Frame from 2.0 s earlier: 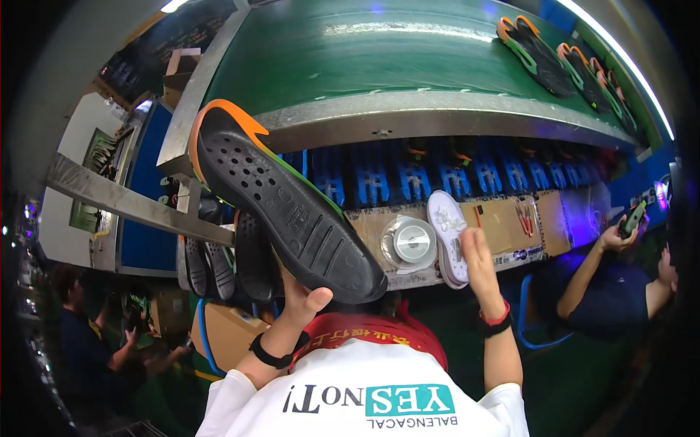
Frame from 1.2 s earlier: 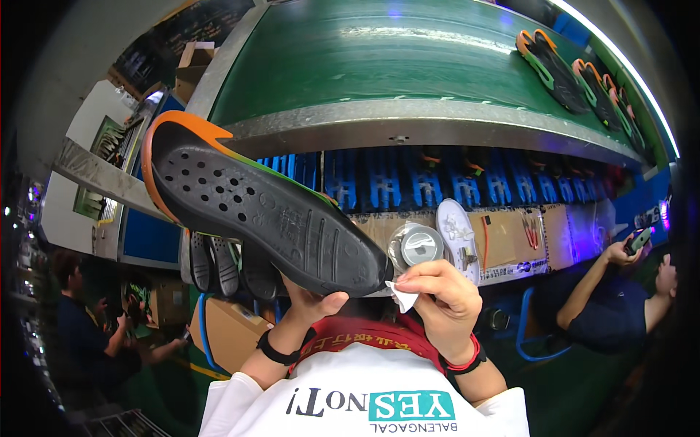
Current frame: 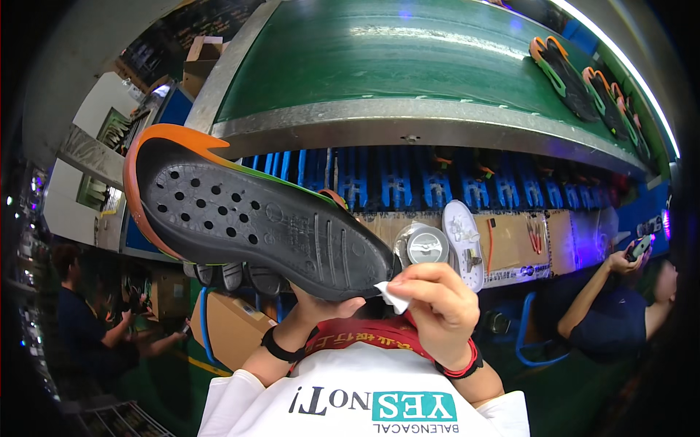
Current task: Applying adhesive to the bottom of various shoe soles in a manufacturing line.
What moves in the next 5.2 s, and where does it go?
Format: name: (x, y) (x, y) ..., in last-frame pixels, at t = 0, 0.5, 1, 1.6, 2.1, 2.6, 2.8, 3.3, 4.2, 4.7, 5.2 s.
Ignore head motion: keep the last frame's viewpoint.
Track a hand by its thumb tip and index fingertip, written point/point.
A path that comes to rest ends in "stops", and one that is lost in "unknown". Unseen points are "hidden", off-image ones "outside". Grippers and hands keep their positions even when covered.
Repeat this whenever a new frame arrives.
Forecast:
black sole with orange-green trim: (257, 222) (300, 198) (533, 117) (510, 48) stops
black sole with orange-green trim: (266, 280) (266, 280) (266, 280) (266, 280) (266, 280) (257, 240) (250, 242) (240, 228) (304, 214) (299, 213) (306, 206)
small white wiping cloth: (392, 296) (435, 279) (546, 271) hidden hidden hidden hidden hidden hidden hidden hidden
metal clip with adhesive swab: (471, 258) (471, 258) (471, 258) (471, 258) (471, 258) (459, 249) (428, 249) (423, 249) (379, 257) (377, 266) (377, 269)
left hand: (357, 296)/(309, 232) (386, 290)/(353, 220) (530, 87)/(544, 90) (322, 265)/(315, 250) (275, 278)/(259, 263) (257, 275)/(250, 264) (238, 265)/(244, 258) (254, 274)/(270, 257) (359, 309)/(342, 243) (356, 310)/(326, 237) (358, 306)/(332, 231)
right hand: (405, 294)/(395, 283) (448, 278)/(443, 270) (548, 267)/(549, 254) (492, 254)/(487, 268) (482, 259)/(490, 259) (466, 251)/(470, 249) (434, 250)/(438, 248) (428, 251)/(432, 249) (397, 265)/(399, 254) (396, 269)/(396, 258) (399, 271)/(398, 262)

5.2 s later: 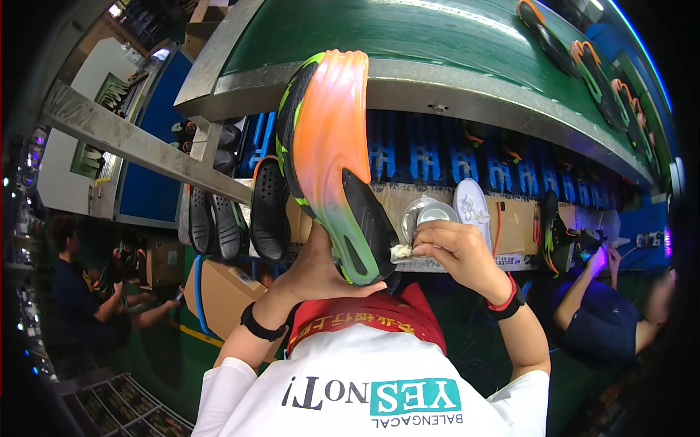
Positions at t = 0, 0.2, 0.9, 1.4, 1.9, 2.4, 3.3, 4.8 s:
black sole with orange-green trim: (334, 175) (334, 174) (334, 174) (279, 267) (297, 288) (298, 290) (287, 206) (538, 52)
black sole with orange-green trim: (343, 213) (343, 213) (343, 213) (343, 213) (343, 213) (343, 213) (343, 213) (321, 209)
metal clip with adhesive swab: (405, 251) (404, 244) (398, 214) (402, 223) (371, 255) (367, 252) (432, 228) (423, 227)
left hand: (373, 288)/(352, 204) (378, 293)/(339, 187) (375, 296)/(332, 185) (278, 210)/(329, 190) (278, 218)/(325, 203) (281, 220)/(324, 207) (291, 265)/(295, 215) (306, 244)/(298, 247)
right hand: (421, 252)/(420, 243) (419, 248)/(420, 236) (411, 223)/(421, 210) (419, 226)/(423, 220) (391, 251)/(393, 241) (384, 253)/(386, 241) (450, 235)/(449, 229) (431, 235)/(433, 232)

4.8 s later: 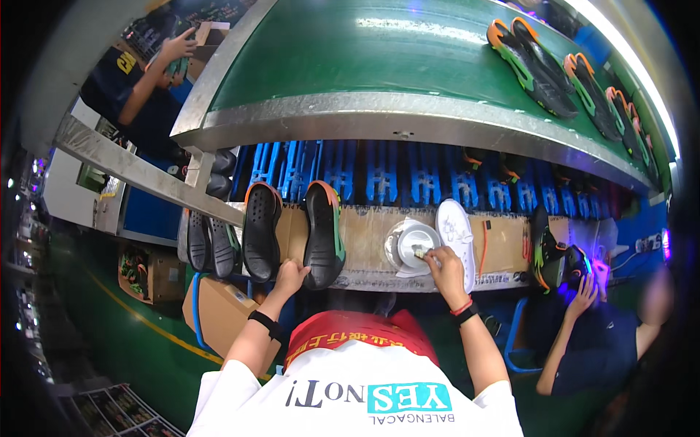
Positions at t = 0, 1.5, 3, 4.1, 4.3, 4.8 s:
black sole with orange-green trim: (323, 235) (290, 301) (291, 306) (295, 307) (294, 305) (312, 192)
metal clip with adhesive swab: (421, 252) (371, 252) (363, 265) (352, 271) (351, 275) (359, 237)
left hand: (308, 269)/(300, 272) (315, 226)/(321, 214) (306, 220)/(326, 216) (295, 227)/(321, 215) (307, 233)/(321, 212) (323, 292)/(309, 199)
right hand: (429, 259)/(431, 256) (388, 263)/(391, 254) (383, 268)/(385, 260) (377, 275)/(377, 265) (376, 278)/(375, 270) (383, 246)/(386, 234)

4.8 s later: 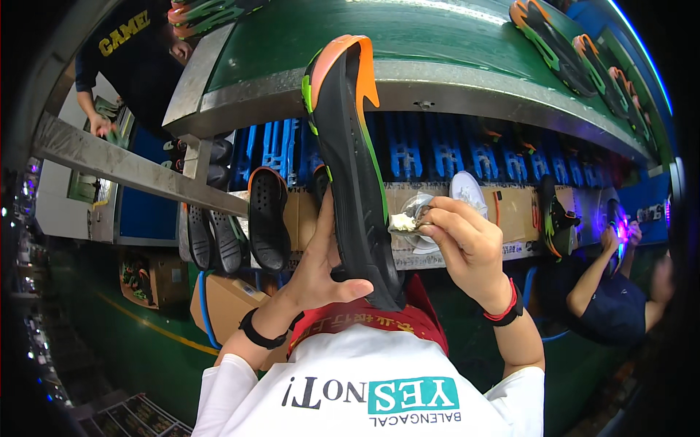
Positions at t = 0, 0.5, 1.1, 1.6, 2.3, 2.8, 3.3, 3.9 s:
black sole with orange-green trim: (352, 175) (354, 182) (318, 197) (310, 200) (336, 187) (302, 174) (282, 172) (275, 174)
small white wiping cloth: hidden hidden hidden hidden hidden (463, 248) (447, 256) (426, 248)
metal clip with adhesive swab: (407, 222) (397, 222) (396, 226) (422, 217) (471, 233) (491, 237) stops
left hand: (371, 287)/(336, 182) (370, 293)/(337, 187) (315, 282)/(334, 213) (285, 263)/(330, 219) (326, 266)/(349, 217) (331, 263)/(323, 199) (335, 268)/(309, 201) (353, 274)/(308, 200)
right hand: (426, 228)/(431, 216) (416, 229)/(420, 217) (420, 228)/(421, 217) (443, 222)/(443, 215) (479, 235)/(481, 234) (463, 250)/(447, 238) (438, 256)/(440, 243) (417, 253)/(428, 243)

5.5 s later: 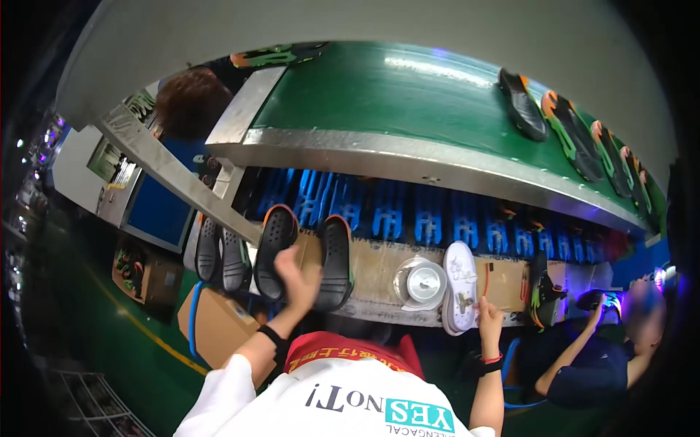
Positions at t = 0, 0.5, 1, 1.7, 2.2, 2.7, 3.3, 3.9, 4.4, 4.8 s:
black sole with orange-green trim: (275, 251) (274, 255) (283, 251) (318, 245) (349, 222) (339, 218) (323, 216) (321, 218) (296, 238) (276, 255)
metal clip with adhesive swab: (464, 303) (460, 295) (436, 280) (414, 275) (399, 263) (382, 267) (369, 271) (363, 263) (358, 248) (357, 245)
left hand: (317, 270)/(298, 249) (250, 284)/(249, 275) (243, 272)/(274, 264) (286, 297)/(296, 272) (344, 320)/(315, 246) (351, 328)/(332, 250) (354, 327)/(336, 250) (351, 329)/(325, 240) unknown
right hand: (481, 300)/(474, 307) (465, 299)/(473, 292) (447, 291)/(451, 289) (419, 285)/(421, 283) (417, 284)/(420, 276) (403, 294)/(404, 281) (403, 294)/(403, 286) (400, 291)/(398, 278) (393, 273)/(394, 258) (399, 270)/(403, 261)

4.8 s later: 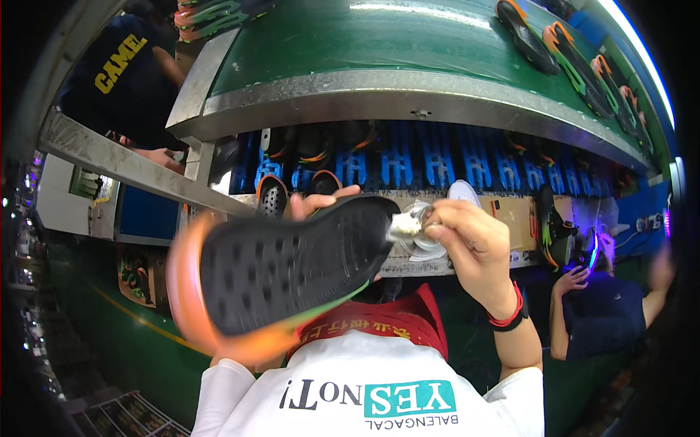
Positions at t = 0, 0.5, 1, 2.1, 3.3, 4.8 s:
black sole with orange-green trim: (284, 273) (314, 301) (316, 300) (264, 217) (278, 202) (289, 204)
small white wiping cloth: hidden hidden hidden hidden (442, 249) (411, 235)
metal clip with adhesive swab: (410, 224) (382, 258) (374, 265) (449, 214) hidden hidden
left hand: (359, 272)/(363, 211) (291, 227)/(334, 220) (290, 228)/(326, 217) (274, 280)/(276, 228) (335, 283)/(319, 228) (342, 307)/(337, 252)
right hand: (432, 230)/(437, 219) (404, 256)/(405, 249) (396, 263)/(395, 252) (462, 223)/(463, 217) (426, 262)/(409, 243) (400, 239)/(401, 226)

